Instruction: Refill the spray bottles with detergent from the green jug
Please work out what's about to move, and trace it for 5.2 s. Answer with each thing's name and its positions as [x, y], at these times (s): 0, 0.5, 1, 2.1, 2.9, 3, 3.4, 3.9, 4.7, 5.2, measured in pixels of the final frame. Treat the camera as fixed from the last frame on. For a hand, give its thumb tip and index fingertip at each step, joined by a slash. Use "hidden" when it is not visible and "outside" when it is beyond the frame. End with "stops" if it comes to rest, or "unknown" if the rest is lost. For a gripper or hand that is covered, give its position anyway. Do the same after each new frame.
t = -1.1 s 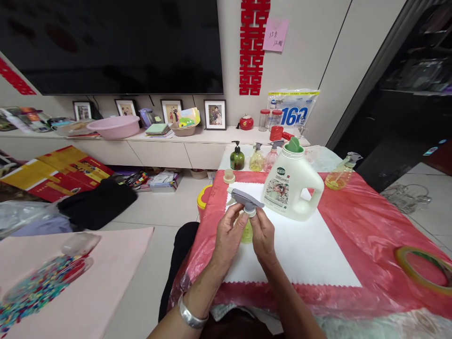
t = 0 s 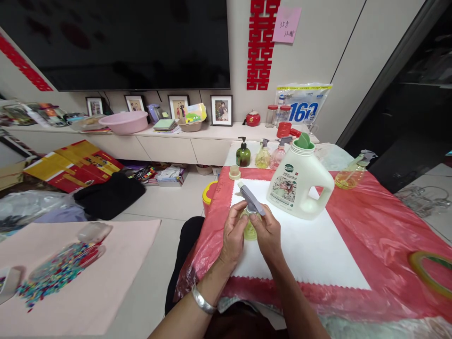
grey spray head with pale green trigger: [251, 200] [252, 201] [254, 202] [257, 204] [258, 209] [258, 209] [254, 210] [250, 208] [252, 204] [252, 202]

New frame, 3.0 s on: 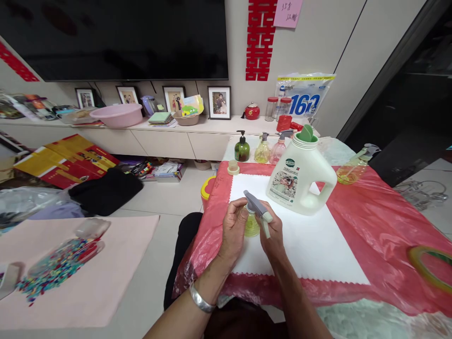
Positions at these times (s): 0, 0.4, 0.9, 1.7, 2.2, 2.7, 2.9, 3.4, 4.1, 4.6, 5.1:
grey spray head with pale green trigger: [257, 206] [253, 207] [249, 205] [251, 201] [251, 199] [253, 198] [254, 198] [255, 198] stops
left hand: [249, 208]/[247, 204] [253, 213]/[246, 205] [248, 210]/[247, 204] [250, 211]/[246, 205] [248, 210]/[246, 204] [251, 208]/[248, 205] [248, 208]/[247, 205] [249, 208]/[247, 205] [251, 211]/[247, 204] [250, 210]/[247, 204] [241, 217]/[243, 207]
right hand: [256, 211]/[250, 202] [254, 211]/[250, 202] [251, 213]/[252, 204] [252, 214]/[253, 204] [254, 212]/[251, 203] [256, 213]/[250, 200] [252, 213]/[251, 203] [257, 212]/[251, 202] [252, 213]/[249, 208] [252, 214]/[250, 205] [245, 226]/[253, 204]

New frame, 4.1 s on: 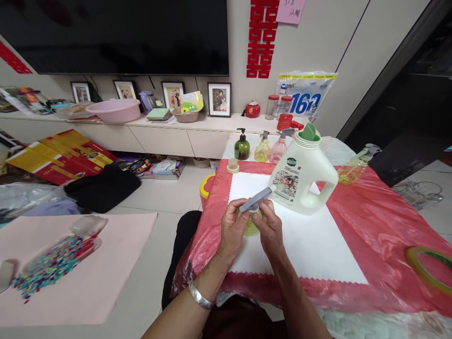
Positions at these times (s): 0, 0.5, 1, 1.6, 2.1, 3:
yellow spray bottle: [250, 224] [251, 225] [251, 219] [246, 221] [247, 221] [260, 223]
grey spray head with pale green trigger: [256, 200] [256, 200] [258, 198] [259, 198] [262, 199] [302, 197]
left hand: [251, 210]/[247, 203] [250, 209]/[247, 203] [241, 216]/[242, 206] [252, 235]/[243, 207] [254, 233]/[242, 207] [254, 245]/[252, 211]
right hand: [252, 213]/[249, 207] [252, 213]/[250, 204] [245, 225]/[253, 203] [249, 215]/[248, 202] [253, 213]/[252, 200] [283, 211]/[283, 199]

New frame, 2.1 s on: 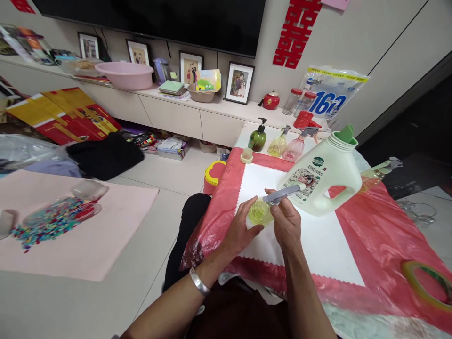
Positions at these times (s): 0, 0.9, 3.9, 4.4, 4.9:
yellow spray bottle: [261, 212] [281, 216] [374, 199] stops
grey spray head with pale green trigger: [282, 194] [336, 198] [411, 183] stops
pink spray bottle: [294, 150] [294, 150] [294, 150] [300, 146] [310, 133]
grey spray head with pink trigger: [309, 133] [309, 133] [309, 133] [308, 131] [323, 108]
left hand: [266, 225]/[256, 198] [274, 237]/[268, 204] [280, 155]/[283, 152] [306, 134]/[312, 128] [319, 111]/[323, 110]
right hand: [272, 205]/[269, 193] [314, 209]/[310, 197] unknown

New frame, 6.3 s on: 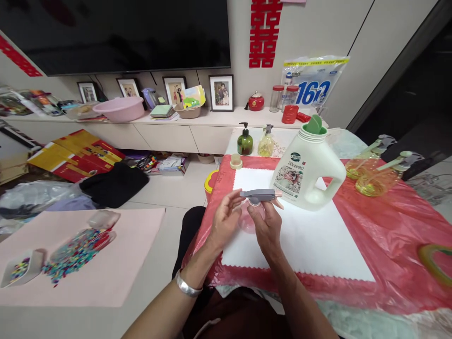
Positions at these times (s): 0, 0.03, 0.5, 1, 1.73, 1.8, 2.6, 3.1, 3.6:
grey spray head with pink trigger: [260, 196] [260, 196] [258, 195] [256, 195] [249, 198] [248, 198] [299, 122] [239, 178] [239, 182]
left hand: [243, 206]/[242, 191] [246, 212]/[243, 194] [262, 226]/[247, 202] [265, 228]/[249, 202] [264, 230]/[255, 204] [265, 228]/[256, 205] [266, 235]/[247, 202] [265, 235]/[248, 201] [262, 233]/[247, 202]
right hand: [251, 204]/[252, 203] [250, 204]/[251, 203] [247, 204]/[252, 201] [251, 206]/[256, 193] [251, 205]/[262, 182] [250, 208]/[257, 185] [293, 141]/[305, 123] [245, 182]/[248, 173] [318, 163]/[327, 148]

